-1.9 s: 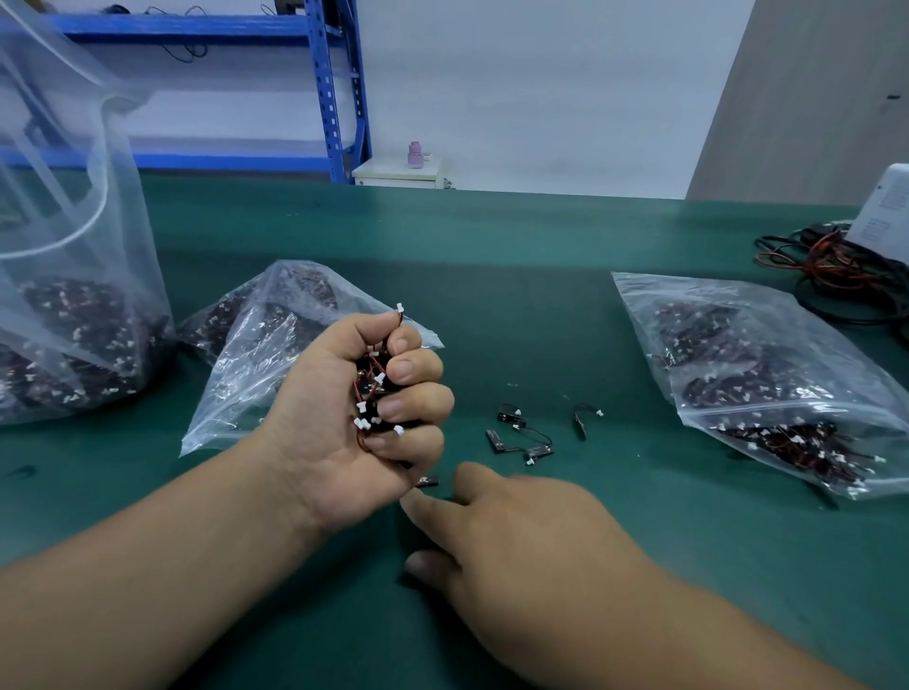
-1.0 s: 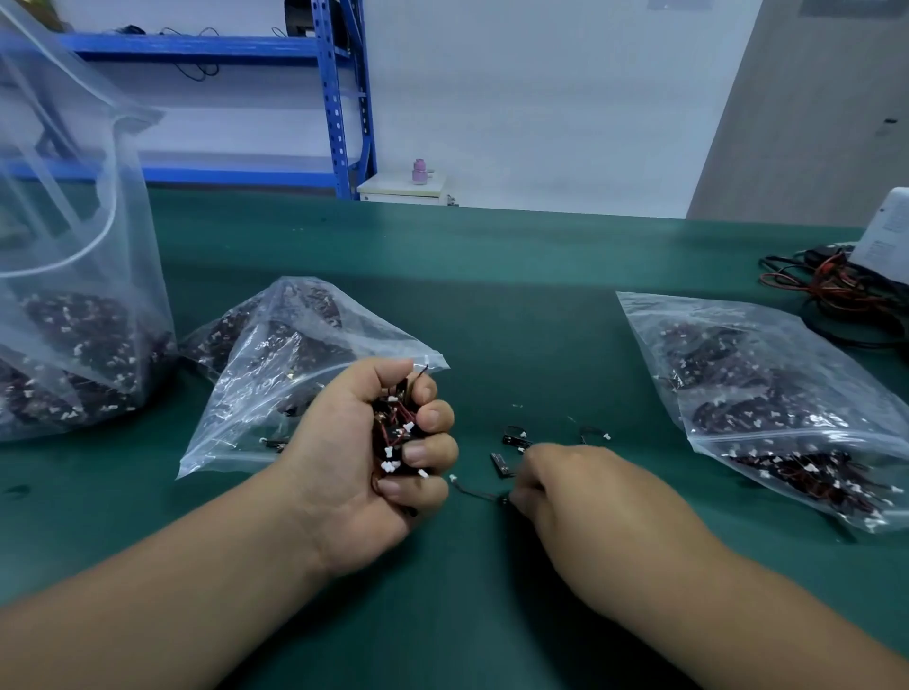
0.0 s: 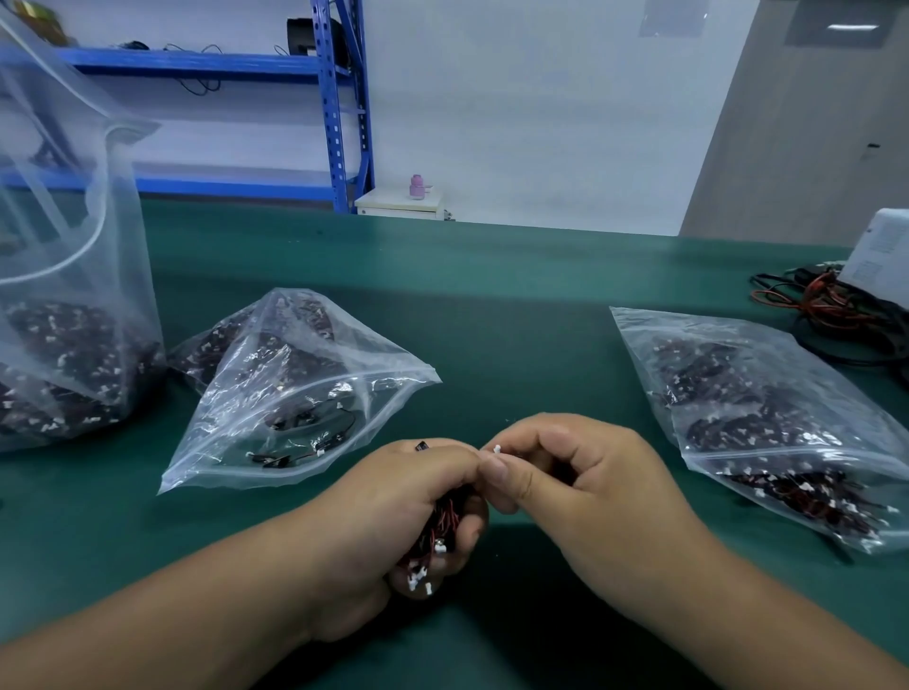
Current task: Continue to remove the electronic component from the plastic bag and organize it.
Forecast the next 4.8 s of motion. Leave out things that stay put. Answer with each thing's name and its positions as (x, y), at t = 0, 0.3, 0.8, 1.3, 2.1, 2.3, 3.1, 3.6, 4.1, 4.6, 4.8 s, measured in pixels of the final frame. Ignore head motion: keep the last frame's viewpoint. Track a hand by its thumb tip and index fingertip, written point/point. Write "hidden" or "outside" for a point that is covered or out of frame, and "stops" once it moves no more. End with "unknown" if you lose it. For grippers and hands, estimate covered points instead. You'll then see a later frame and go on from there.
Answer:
bunch of small components with red and black wires: (438, 534) (435, 530) (420, 509) (418, 499) (439, 522) (430, 511) (440, 537) (439, 520) (432, 514) (428, 514) (435, 517)
small black wired component: (551, 454) (552, 462) (555, 476) (555, 476) (555, 476) (555, 476) (555, 476) (555, 476) (555, 476) (555, 476) hidden
left hand: (497, 479)/(501, 508) (497, 461)/(511, 512) (480, 447)/(473, 482) (454, 465)/(457, 474) (482, 450)/(493, 470) (471, 452)/(482, 469) (504, 466)/(498, 502) (493, 448)/(485, 492) (485, 452)/(472, 485) (456, 482)/(480, 489) (470, 484)/(492, 487)
right hand: (480, 463)/(486, 471) (496, 438)/(498, 463) (556, 399)/(558, 424) (520, 458)/(516, 463) (506, 454)/(510, 466) (542, 428)/(553, 450) (503, 472)/(485, 487) (538, 437)/(539, 456) (577, 449)/(586, 457) (587, 457)/(580, 464) (555, 448)/(551, 449)

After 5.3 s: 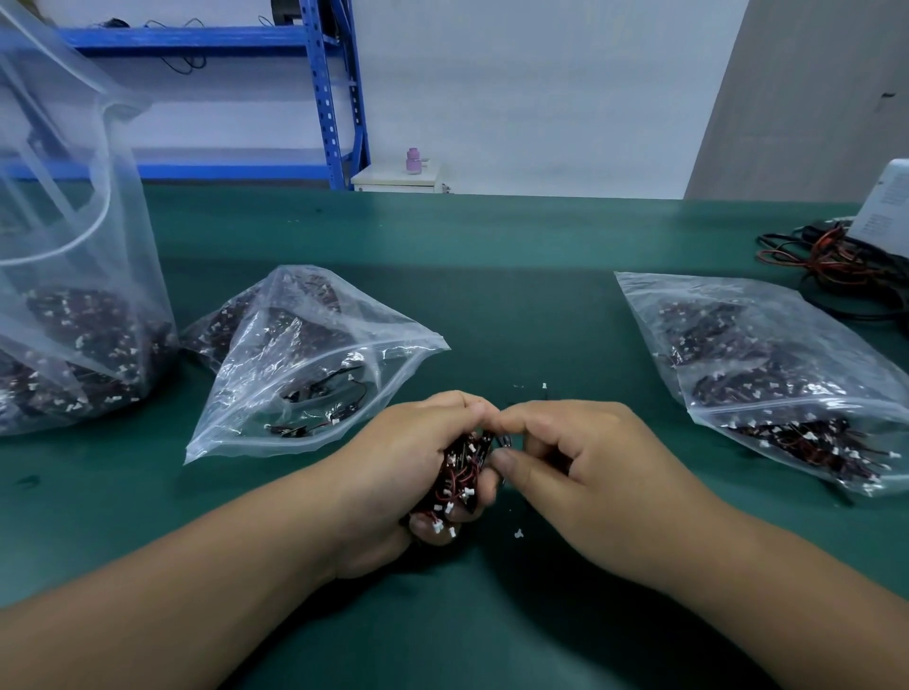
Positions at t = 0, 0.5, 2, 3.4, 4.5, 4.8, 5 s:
bunch of small components with red and black wires: (459, 477) (453, 480) (461, 494) (447, 469) stops
small black wired component: hidden hidden (505, 447) (548, 380) (596, 445) (608, 462) (608, 462)
left hand: (484, 405)/(509, 429) (488, 430)/(507, 444) (487, 367)/(526, 438) (489, 435)/(483, 441) (495, 425)/(486, 431) stops
right hand: (494, 452)/(479, 440) (532, 397)/(536, 409) (487, 462)/(497, 444) (554, 362)/(562, 370) (575, 488)/(582, 468) (585, 433)/(592, 430) (627, 437)/(580, 440)

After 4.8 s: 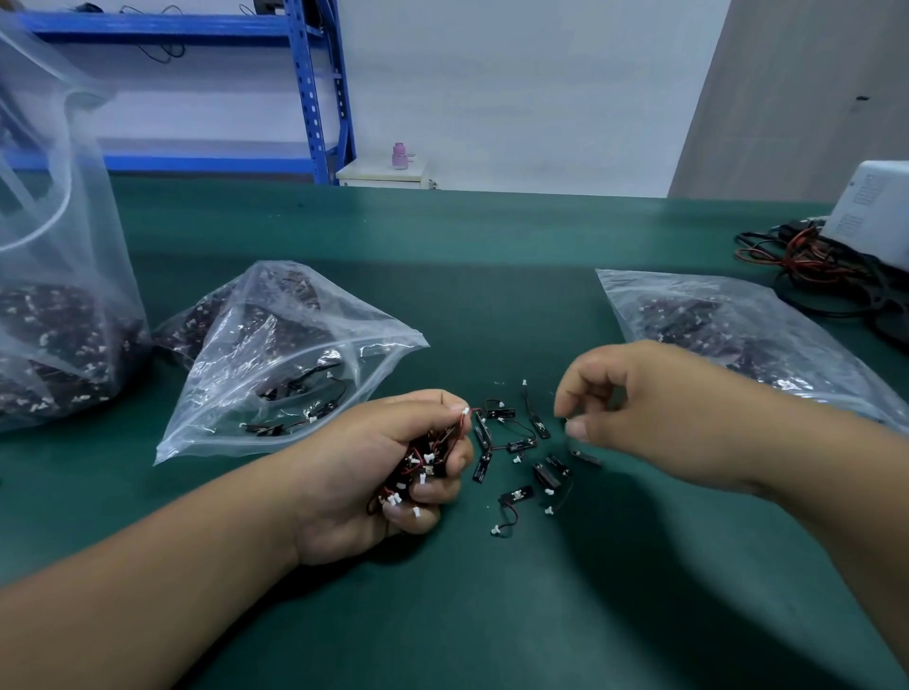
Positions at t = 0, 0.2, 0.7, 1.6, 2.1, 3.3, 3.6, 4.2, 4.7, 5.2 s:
right hand: (562, 429)/(568, 426) (603, 433)/(555, 437) (516, 554)/(526, 501) (447, 508)/(500, 390) (480, 413)/(502, 407) (554, 452)/(565, 455) (552, 434)/(562, 459) (519, 405)/(543, 410) (517, 415)/(542, 414) (588, 465)/(641, 487)

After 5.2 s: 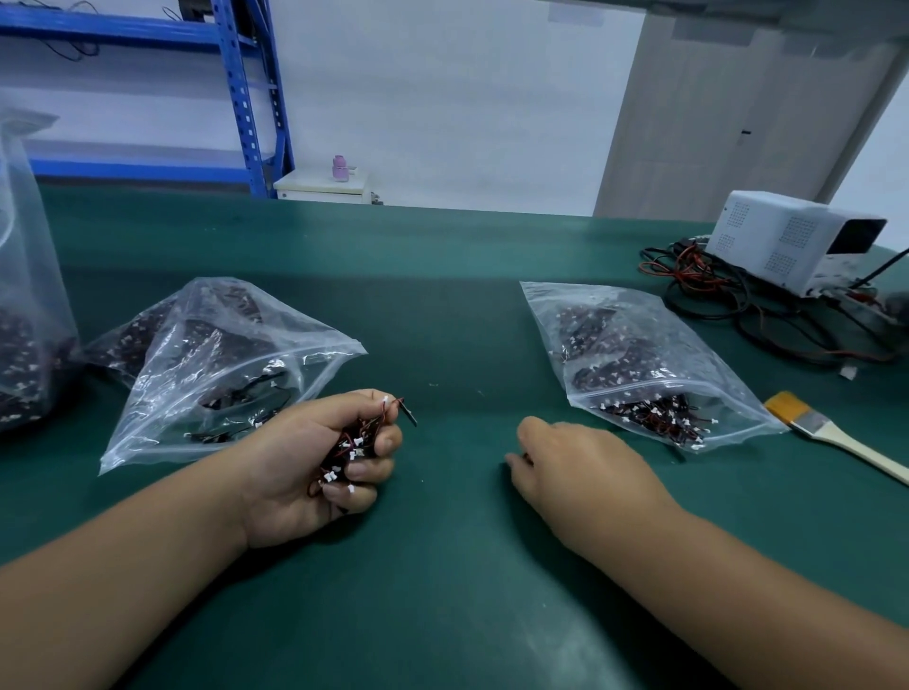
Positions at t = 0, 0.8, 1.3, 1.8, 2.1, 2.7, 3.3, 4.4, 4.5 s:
bunch of small components with red and black wires: (348, 452) (349, 451) (356, 454) (359, 458) (357, 460) (350, 455) (355, 466) (364, 470) (364, 470)
flat clear zip bag of components: (638, 366) (625, 351) (626, 364) stops
small black wired component: (408, 413) (409, 413) (414, 413) (427, 408) (441, 396) (462, 391) hidden (465, 397) (461, 407)
left hand: (395, 414)/(392, 422) (399, 415)/(398, 423) (402, 417)/(406, 427) (401, 412)/(408, 419) (401, 417)/(408, 421) (398, 417)/(413, 414) (405, 447)/(401, 427) (407, 439)/(406, 436) (408, 436)/(405, 435)
right hand: (507, 449)/(547, 462) (689, 334)/(679, 342) (542, 405)/(542, 404) (414, 416)/(436, 440) (432, 403)/(446, 433) (463, 407)/(455, 411) (444, 406)/(444, 423) (478, 376)/(475, 399) (472, 377)/(472, 399)

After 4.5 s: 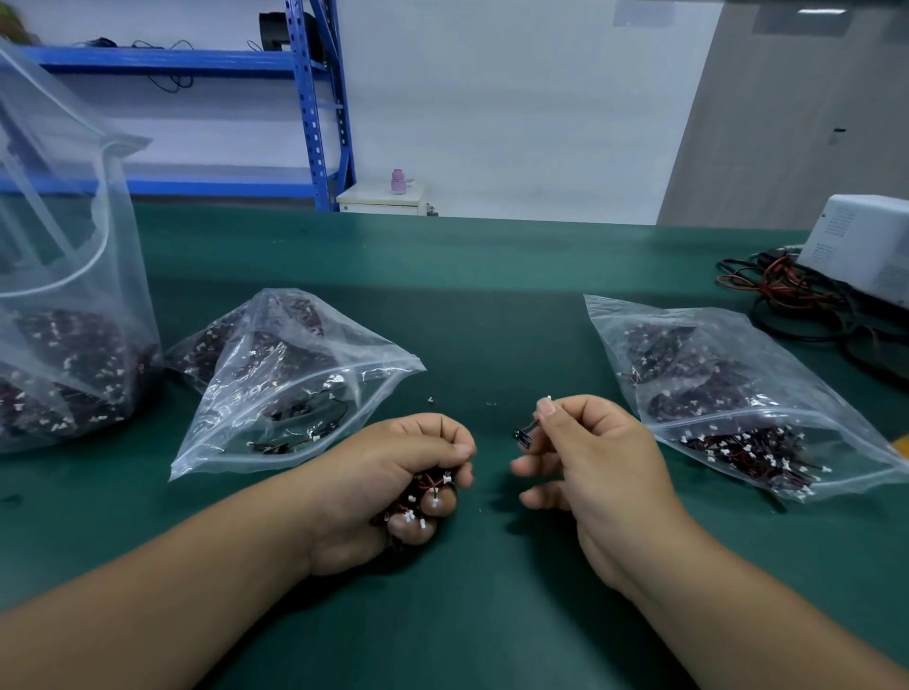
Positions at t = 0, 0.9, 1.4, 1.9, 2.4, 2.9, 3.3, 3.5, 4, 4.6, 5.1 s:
bunch of small components with red and black wires: (420, 495) (415, 490) (411, 489) (413, 489) (415, 490) (415, 476) (439, 487) (444, 485) (449, 488) (459, 502) (453, 499)
small black wired component: (524, 432) (529, 415) (516, 441) (508, 421) hidden hidden hidden hidden hidden hidden hidden
left hand: (467, 461)/(465, 461) (457, 466)/(467, 445) (462, 453)/(469, 443) (462, 453)/(468, 445) (464, 452)/(472, 449) (455, 435)/(445, 451) (463, 432)/(528, 450) (459, 425)/(516, 455) (441, 404)/(488, 455) (490, 443)/(507, 464) (490, 446)/(490, 457)
right hand: (537, 400)/(537, 425) (518, 417)/(525, 415) (510, 436)/(517, 427) (516, 442)/(501, 429) (493, 436)/(478, 431) (425, 514)/(414, 469) (445, 477)/(440, 472) (454, 471)/(458, 472) (451, 483)/(443, 466) (487, 460)/(483, 473) (552, 417)/(540, 429)

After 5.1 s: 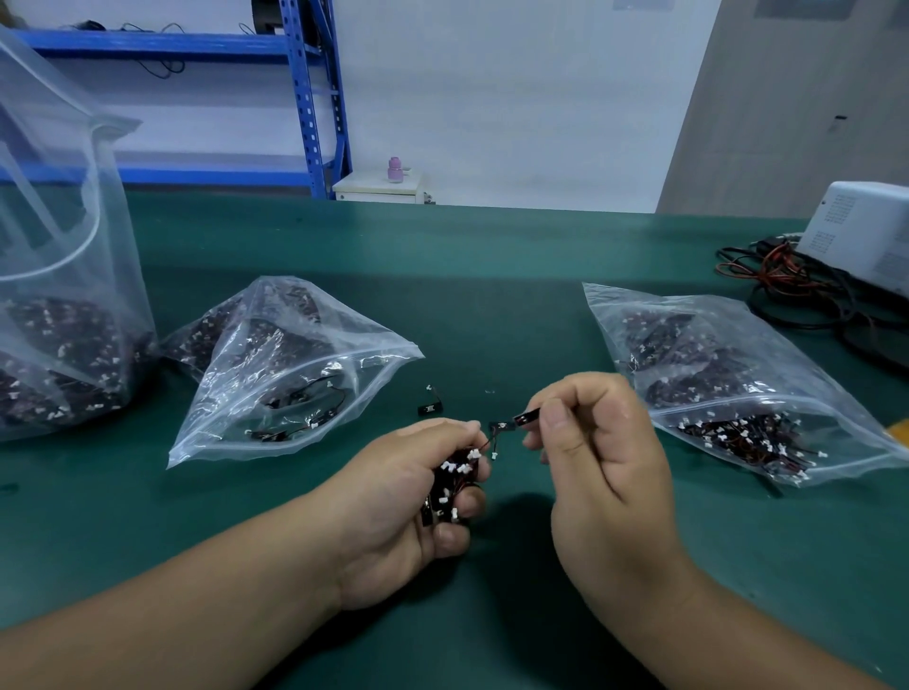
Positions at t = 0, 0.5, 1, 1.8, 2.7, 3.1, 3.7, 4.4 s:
bunch of small components with red and black wires: (452, 485) (452, 488) (455, 490) (453, 489) (448, 469) (437, 472) (442, 467) (443, 466)
small black wired component: (527, 417) (541, 395) hidden hidden hidden hidden (518, 452) (518, 452)
left hand: (488, 432)/(488, 443) (489, 437)/(489, 448) (488, 435)/(494, 451) (477, 450)/(503, 454) (471, 432)/(509, 446) (460, 414)/(496, 441) (471, 420)/(484, 431) (471, 420)/(484, 431)
right hand: (551, 402)/(539, 414) (557, 383)/(552, 400) (518, 441)/(520, 460) (437, 510)/(446, 443) (452, 504)/(431, 502) (460, 471)/(449, 487) (543, 443)/(541, 446) (520, 451)/(535, 441)

